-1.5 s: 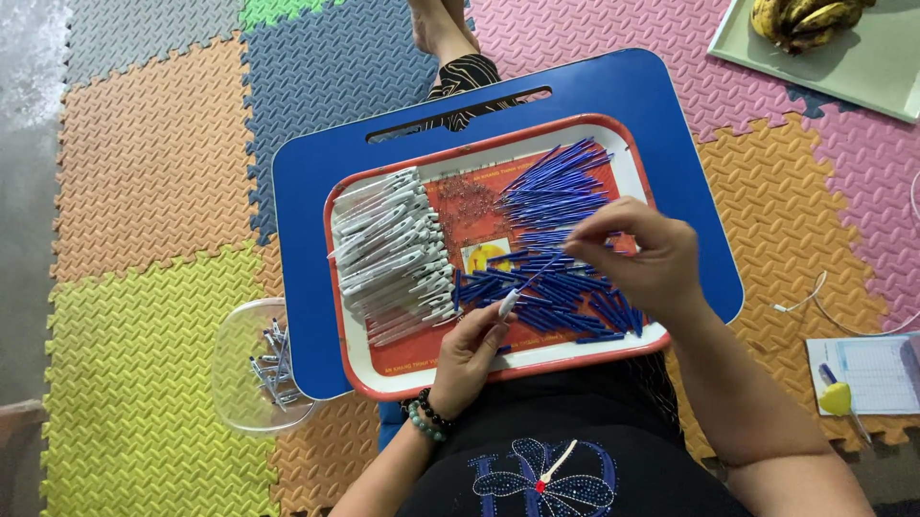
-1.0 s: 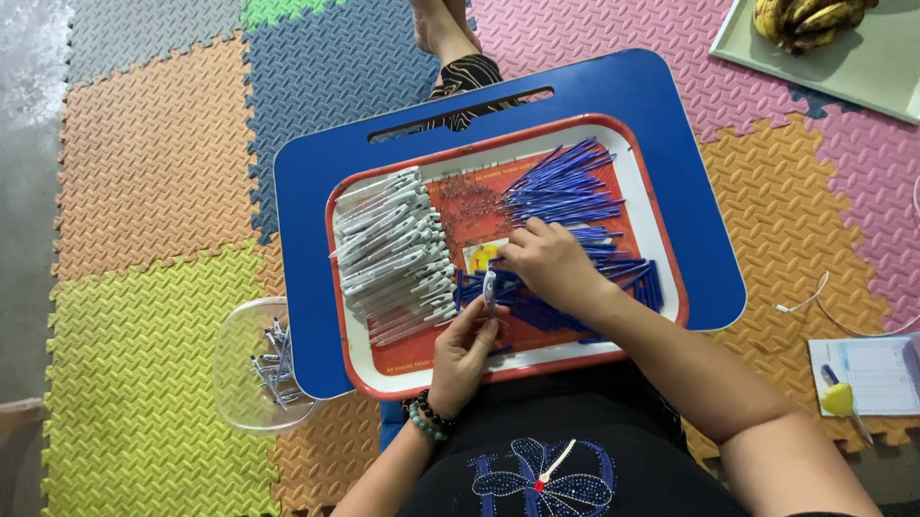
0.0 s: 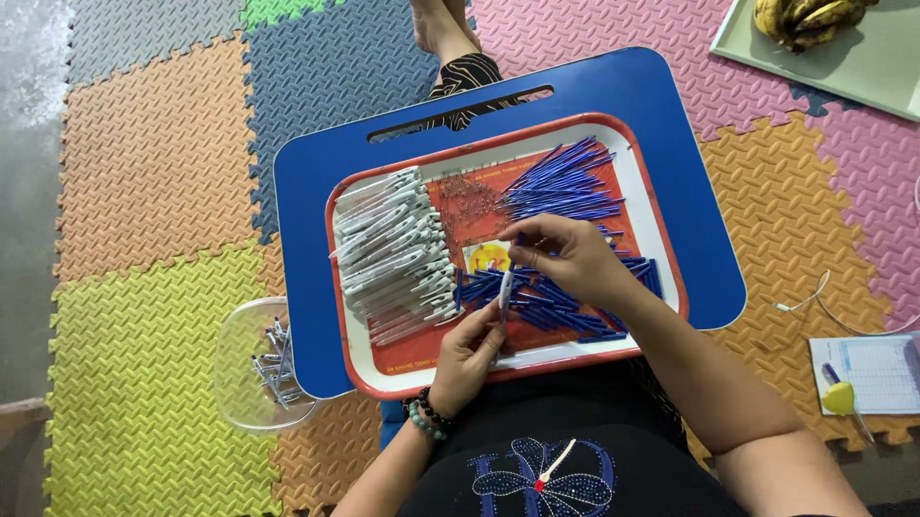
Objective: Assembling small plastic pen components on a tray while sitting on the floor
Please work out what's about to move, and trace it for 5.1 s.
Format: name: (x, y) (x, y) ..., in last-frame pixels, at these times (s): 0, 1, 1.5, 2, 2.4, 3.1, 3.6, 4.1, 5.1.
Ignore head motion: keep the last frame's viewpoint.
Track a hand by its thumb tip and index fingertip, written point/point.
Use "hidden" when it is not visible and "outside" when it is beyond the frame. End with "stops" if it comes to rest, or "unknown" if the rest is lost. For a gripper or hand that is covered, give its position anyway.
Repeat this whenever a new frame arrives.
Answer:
white and clear pen barrel: (505, 296) (504, 297) (504, 298) (480, 292) (258, 317) hidden hidden hidden hidden
white and clear pen barrel: hidden hidden hidden hidden hidden (436, 319) (437, 319) (487, 301) (486, 301)
left hand: (503, 328)/(502, 297) (502, 329)/(501, 298) (503, 331)/(502, 299) (482, 327)/(482, 300) (263, 342)/(248, 322) (417, 331)/(423, 320) (433, 333)/(436, 317) (490, 325)/(489, 313) (489, 320)/(487, 308)
right hand: (506, 254)/(500, 235) (509, 251)/(505, 252) (503, 261)/(501, 265) (502, 251)/(494, 243) (476, 247)/(484, 244) (490, 249)/(488, 250) (485, 261)/(487, 259) (494, 249)/(479, 230) (490, 245)/(500, 237)

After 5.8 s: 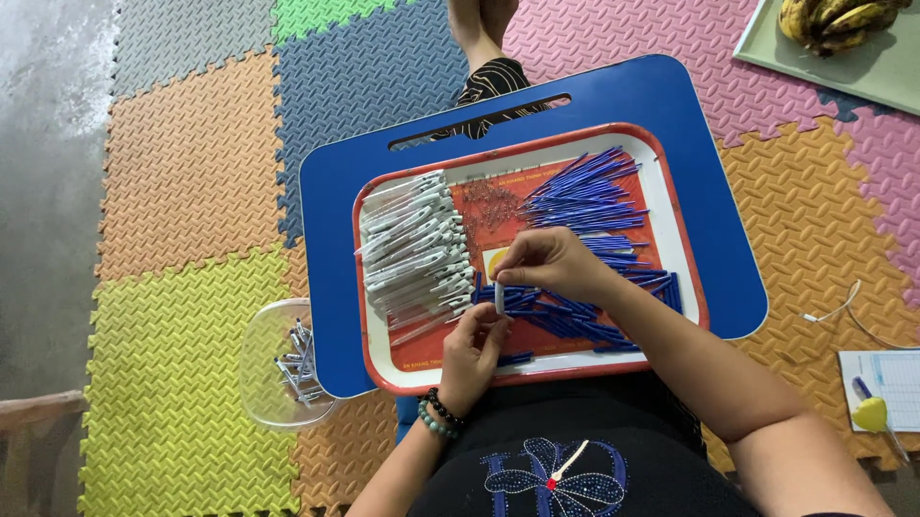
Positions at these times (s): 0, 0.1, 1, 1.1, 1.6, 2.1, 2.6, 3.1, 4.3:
short blue pen plunger: hidden hidden hidden hidden hidden (535, 260) (516, 272) (515, 267) hidden
right hand: (494, 281)/(496, 270) (496, 285)/(494, 281) (545, 246)/(545, 248) (542, 250)/(540, 250) (518, 269)/(494, 278) (538, 264)/(542, 253) (520, 272)/(515, 263) (516, 255)/(511, 239) (511, 269)/(511, 277)

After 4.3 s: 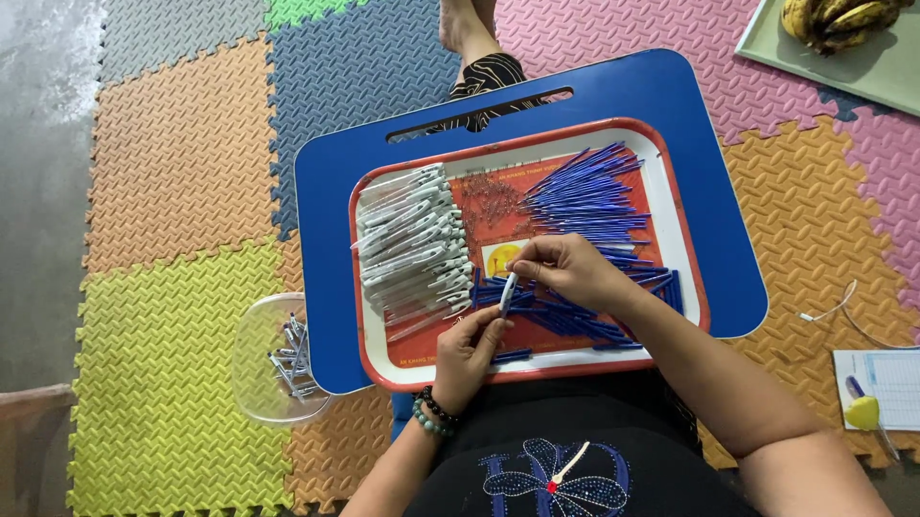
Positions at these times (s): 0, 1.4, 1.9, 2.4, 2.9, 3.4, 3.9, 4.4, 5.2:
white and clear pen barrel: hidden (436, 310) (481, 303) (495, 309) (489, 304) (490, 302) (504, 307) (478, 299) (497, 307)
thin blue ink refill: hidden hidden hidden hidden (585, 235) (527, 266) (518, 257) hidden hidden
left hand: (502, 321)/(506, 309) (431, 334)/(433, 319) (482, 329)/(487, 315) (494, 329)/(497, 317) (494, 322)/(495, 308) (491, 325)/(494, 309) (497, 332)/(502, 315) (477, 322)/(482, 306) (492, 330)/(497, 316)
right hand: (511, 268)/(511, 275) (503, 222)/(504, 225) (479, 265)/(479, 249) (499, 286)/(494, 281) (595, 237)/(601, 231) (555, 259)/(548, 258) (533, 254)/(506, 261) (561, 262)/(568, 264) (512, 280)/(514, 279)

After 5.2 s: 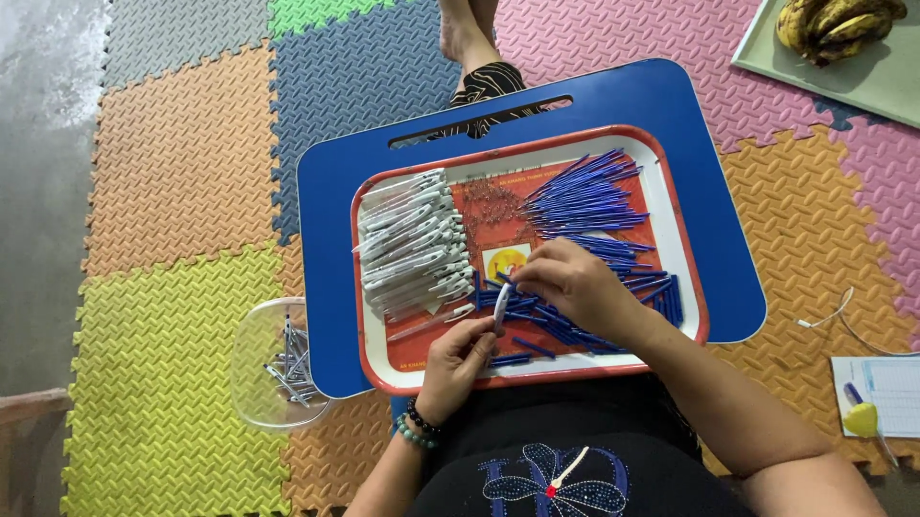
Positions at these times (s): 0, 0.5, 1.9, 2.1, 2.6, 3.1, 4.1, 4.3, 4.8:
white and clear pen barrel: (499, 312) (501, 312) (499, 309) (500, 310) (499, 311) (496, 307) (438, 299) (419, 298) (324, 302)
left hand: (495, 335)/(499, 320) (495, 337)/(500, 322) (491, 334)/(497, 321) (490, 335)/(496, 322) (492, 336)/(496, 323) (487, 333)/(494, 320) (437, 319)/(446, 296) (415, 308)/(433, 296) (327, 312)/(339, 297)
right hand: (515, 284)/(517, 283) (511, 281)/(512, 246) (506, 274)/(505, 283) (507, 276)/(502, 279) (505, 277)/(504, 289) (508, 270)/(503, 272) (539, 227)/(536, 224) (526, 231)/(518, 232) (533, 229)/(530, 217)

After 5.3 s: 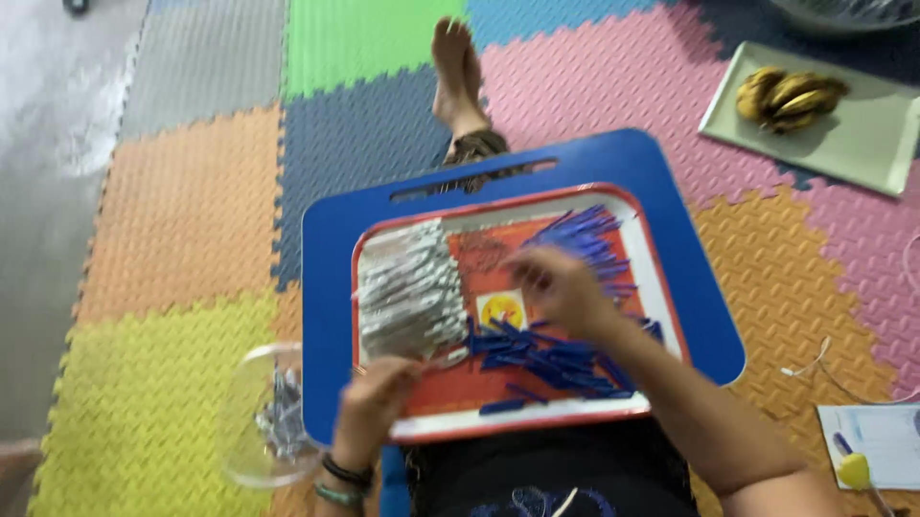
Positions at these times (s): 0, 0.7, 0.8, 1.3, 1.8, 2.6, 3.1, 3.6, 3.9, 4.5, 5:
white and clear pen barrel: (436, 362) (473, 368) (475, 366) (481, 376) (475, 366) (486, 350) (496, 361) (486, 354) (487, 354) (491, 354) (496, 351)
left hand: (417, 381)/(417, 371) (478, 381)/(481, 358) (482, 382)/(484, 361) (488, 383)/(490, 363) (480, 379)/(470, 341) (488, 379)/(483, 344) (495, 382)/(496, 352) (487, 379)/(483, 347) (487, 377)/(485, 348) (490, 379)/(488, 346) (488, 374)/(494, 350)
right hand: (524, 284)/(504, 270) (480, 349)/(472, 334) (479, 352)/(474, 336) (484, 357)/(479, 347) (586, 283)/(576, 261) (552, 314)/(542, 302) (527, 315)/(517, 280) (566, 318)/(564, 305) (534, 326)/(527, 313) (532, 325)/(522, 314) (510, 316)/(511, 308)

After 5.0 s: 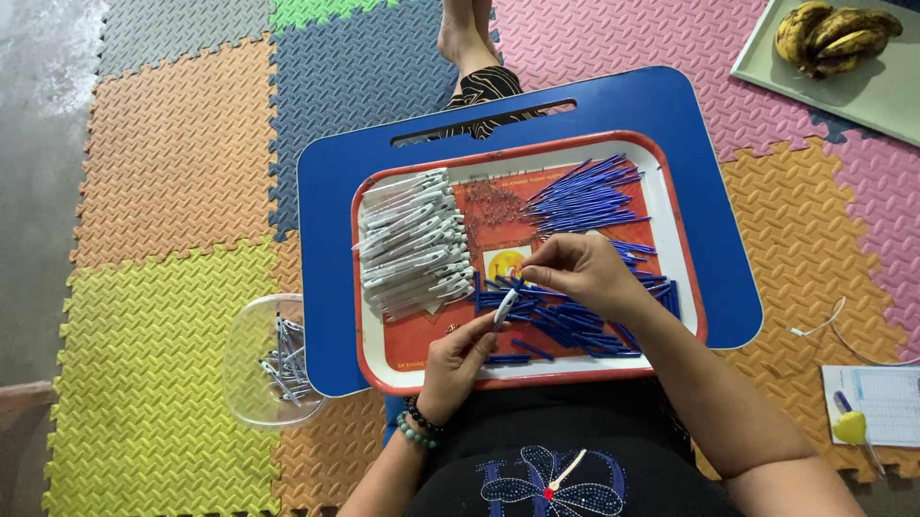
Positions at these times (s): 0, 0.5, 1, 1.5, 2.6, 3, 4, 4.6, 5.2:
white and clear pen barrel: (503, 312) (501, 307) (497, 304) (253, 323) hidden hidden hidden hidden hidden
white and clear pen barrel: hidden hidden hidden hidden (453, 303) (483, 298) (470, 302) (466, 301) (490, 305)
left hand: (495, 335)/(502, 310) (492, 333)/(497, 312) (485, 334)/(492, 310) (258, 344)/(232, 330) (464, 316)/(462, 301) (484, 327)/(484, 312) (476, 327)/(473, 309) (471, 320)/(467, 306) (491, 321)/(490, 309)
right hand: (520, 276)/(521, 268) (507, 283)/(508, 282) (516, 286)/(505, 282) (489, 246)/(474, 248) (492, 255)/(483, 238) (493, 281)/(490, 265) (552, 299)/(558, 289) (575, 256)/(578, 246) (588, 214)/(585, 210)

